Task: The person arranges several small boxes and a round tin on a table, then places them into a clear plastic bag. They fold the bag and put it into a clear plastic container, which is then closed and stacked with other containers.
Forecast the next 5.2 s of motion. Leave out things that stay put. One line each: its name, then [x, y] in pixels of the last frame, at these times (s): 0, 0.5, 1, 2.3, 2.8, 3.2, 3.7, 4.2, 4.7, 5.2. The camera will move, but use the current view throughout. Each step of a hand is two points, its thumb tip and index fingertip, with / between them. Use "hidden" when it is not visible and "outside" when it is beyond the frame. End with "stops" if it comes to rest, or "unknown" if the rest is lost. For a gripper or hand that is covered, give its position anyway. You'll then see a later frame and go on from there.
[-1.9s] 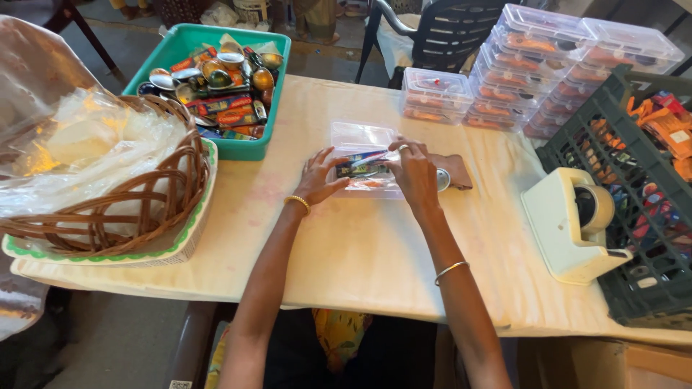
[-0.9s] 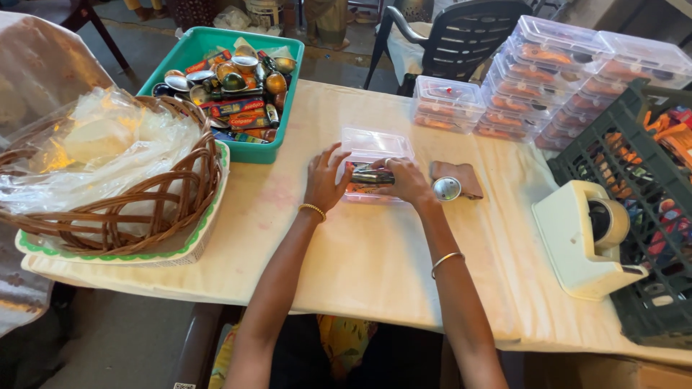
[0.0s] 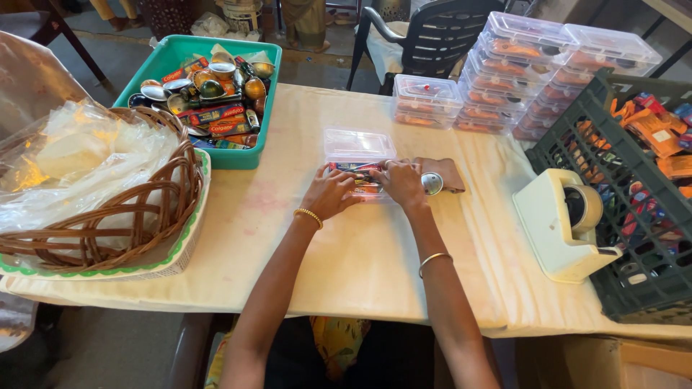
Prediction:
small round silver tin: [431, 184] [431, 184] [431, 184] [411, 163] [388, 184] [392, 187] [392, 185] [390, 187] [384, 184] [378, 181]
left hand: [362, 198]/[354, 185] [360, 196]/[352, 181] [372, 210]/[367, 180] [393, 197]/[381, 172] [380, 191]/[375, 172] [388, 206]/[389, 177] [383, 203]/[396, 185] [382, 204]/[396, 187] [367, 176]/[364, 165] [322, 158]/[315, 157]
right hand: [371, 172]/[381, 169] [369, 172]/[385, 165] [373, 168]/[388, 172] [410, 160]/[417, 153] [390, 173]/[397, 170] [390, 176]/[400, 165] [403, 163]/[404, 152] [402, 168]/[402, 146] [407, 157]/[397, 155] [392, 171]/[394, 160]

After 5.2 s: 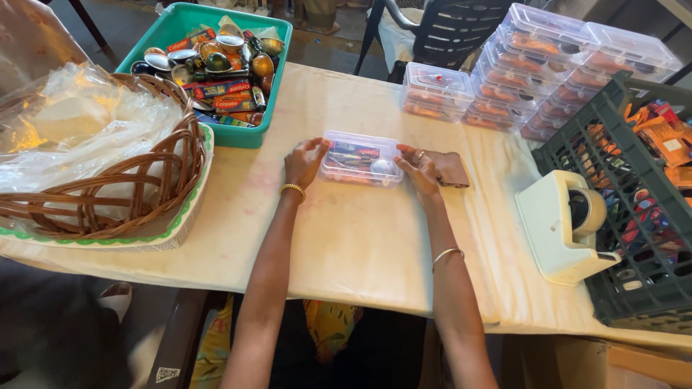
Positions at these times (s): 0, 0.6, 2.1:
clear plastic lidded container: [362, 159] [361, 157] [391, 66]
left hand: [326, 141]/[319, 140] [334, 148]/[322, 140] [320, 182]/[318, 173]
right hand: [396, 158]/[398, 147] [395, 157]/[391, 154] [391, 91]/[391, 74]

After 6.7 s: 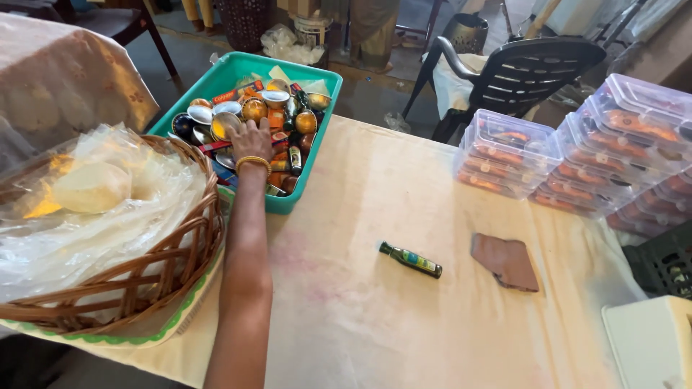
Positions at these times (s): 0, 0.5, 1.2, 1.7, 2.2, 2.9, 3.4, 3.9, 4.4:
folded brown cloth: [505, 261] [505, 261] [505, 261] [505, 261] [505, 261] [497, 242] [521, 235] [396, 267] [395, 267]
orange sachet: hidden [345, 130] [421, 200] [426, 224] [409, 206] [440, 233] stops
red and blue toothpaste box: [275, 138] [335, 98] [472, 287] stops
dark green round tin: hidden hidden hidden hidden [288, 102] [408, 234] [365, 204] [337, 194] [339, 195]
left hand: [273, 146]/[260, 129] [347, 109]/[323, 116] [282, 114]/[264, 98] [240, 128]/[225, 118] [303, 113]/[281, 95] [423, 247]/[410, 221] [380, 212]/[360, 199] [354, 195]/[338, 190] [356, 196]/[339, 191]

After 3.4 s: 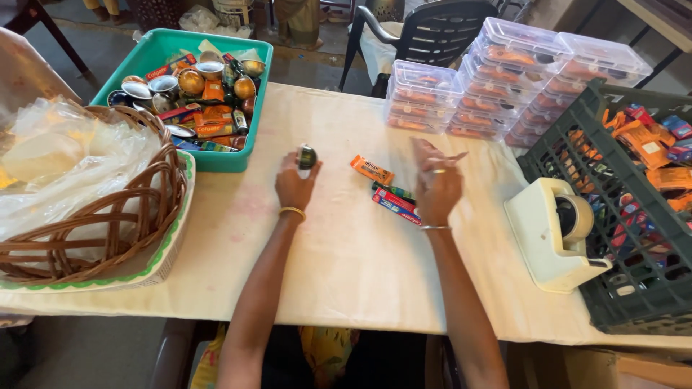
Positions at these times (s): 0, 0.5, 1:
folded brown cloth: [435, 158] [340, 197] [332, 197]
dark green round tin: [306, 158] [279, 153] [280, 153]
left hand: [320, 163]/[300, 154] [294, 151]/[279, 150] [296, 152]/[280, 151]
right hand: [420, 173]/[425, 168] [355, 192]/[367, 176] [351, 202]/[360, 181]

